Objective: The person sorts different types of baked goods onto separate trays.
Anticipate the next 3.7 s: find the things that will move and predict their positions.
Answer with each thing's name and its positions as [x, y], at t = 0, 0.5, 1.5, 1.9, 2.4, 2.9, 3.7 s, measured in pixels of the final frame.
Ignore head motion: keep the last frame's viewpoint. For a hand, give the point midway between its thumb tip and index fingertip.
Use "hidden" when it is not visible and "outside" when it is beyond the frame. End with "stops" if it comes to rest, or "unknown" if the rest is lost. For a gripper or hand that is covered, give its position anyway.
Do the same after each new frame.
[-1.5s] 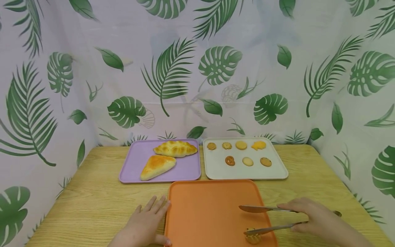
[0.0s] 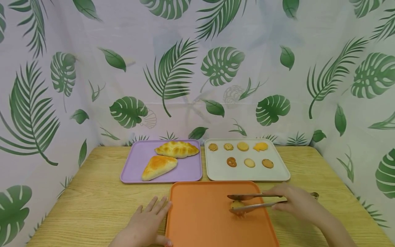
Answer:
metal tongs: [269, 200] [257, 176] [241, 158] [237, 157] [250, 159] [280, 171] hidden
round chocolate chip cookie: [237, 207] [229, 181] [218, 162] stops
right hand: [266, 194] [257, 173] [243, 155] [240, 154] [252, 156] [279, 168] unknown

